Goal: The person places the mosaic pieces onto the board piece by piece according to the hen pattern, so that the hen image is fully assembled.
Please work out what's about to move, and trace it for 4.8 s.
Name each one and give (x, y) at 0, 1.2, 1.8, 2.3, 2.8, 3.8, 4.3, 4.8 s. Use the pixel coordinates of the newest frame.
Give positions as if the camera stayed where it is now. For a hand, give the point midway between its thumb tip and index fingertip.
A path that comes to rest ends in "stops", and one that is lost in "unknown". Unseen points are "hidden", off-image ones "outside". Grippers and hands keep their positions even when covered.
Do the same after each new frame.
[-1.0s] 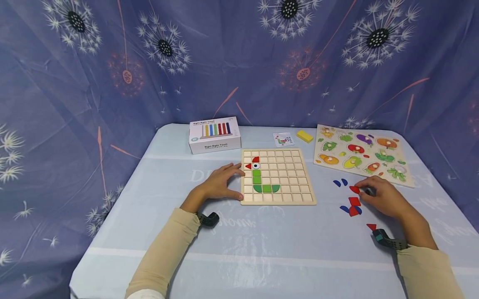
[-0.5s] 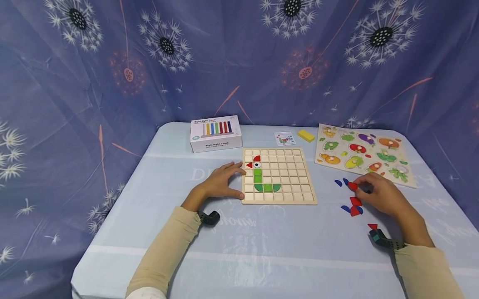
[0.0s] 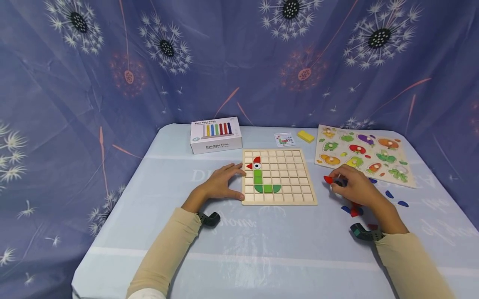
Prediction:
red quarter-circle mosaic piece: (329, 179) (269, 180) stops
right hand: (333, 184) (272, 181) (272, 181) (271, 181) (271, 182) (279, 180) (341, 199) (376, 231)

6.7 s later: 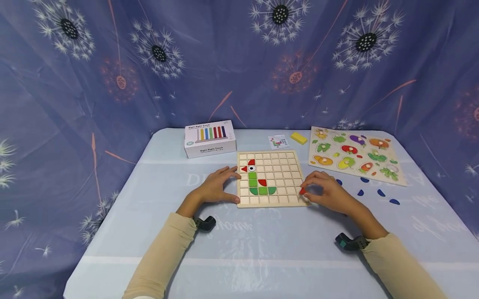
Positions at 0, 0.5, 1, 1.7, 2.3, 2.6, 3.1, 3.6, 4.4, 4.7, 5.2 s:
red triangle mosaic piece: (303, 191) (270, 191) (265, 198) stops
right hand: (305, 195) (271, 195) (266, 203) (266, 202) (266, 202) (266, 202) (280, 191) (344, 194) (353, 200) stops

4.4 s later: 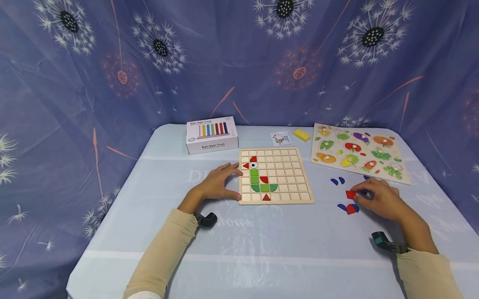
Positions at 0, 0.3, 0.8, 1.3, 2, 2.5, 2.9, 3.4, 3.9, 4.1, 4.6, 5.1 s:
red square mosaic piece: (351, 194) (352, 194) (352, 193) (351, 193) (343, 186) (312, 173) (284, 170) (272, 179) stops
right hand: (356, 198) (358, 198) (358, 198) (358, 197) (348, 190) (317, 177) (287, 173) (275, 181) stops

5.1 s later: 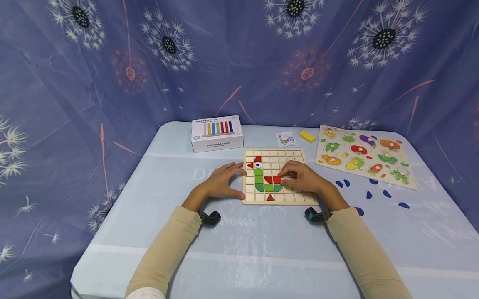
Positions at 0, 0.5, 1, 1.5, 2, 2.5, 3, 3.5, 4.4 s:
red quarter-circle mosaic piece: (358, 210) (358, 210) (358, 210) (358, 210) (358, 210) (355, 212) (350, 202) (350, 196) (350, 197)
right hand: (281, 181) (282, 181) (281, 181) (283, 178) (330, 186) (361, 216) (356, 208) (356, 197) (352, 201)

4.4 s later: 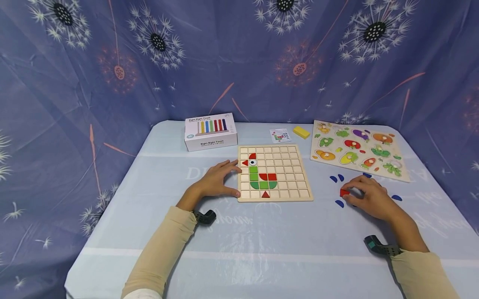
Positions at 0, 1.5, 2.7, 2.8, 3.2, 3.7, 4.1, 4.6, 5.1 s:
red quarter-circle mosaic piece: (344, 192) (324, 183) (280, 176) stops
right hand: (346, 196) (326, 186) (281, 178) (281, 178) (281, 178) (281, 178) (282, 178) (282, 175) (333, 175)

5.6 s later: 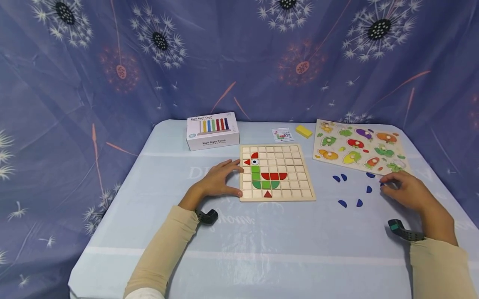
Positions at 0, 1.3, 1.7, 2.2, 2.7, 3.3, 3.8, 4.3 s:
blue semicircle mosaic piece: (382, 186) (384, 186) (385, 185) (381, 185) (383, 184) (385, 184) (383, 185) (371, 181)
right hand: (386, 187) (389, 187) (393, 188) (390, 188) (388, 185) (392, 186) (390, 186) (377, 183)

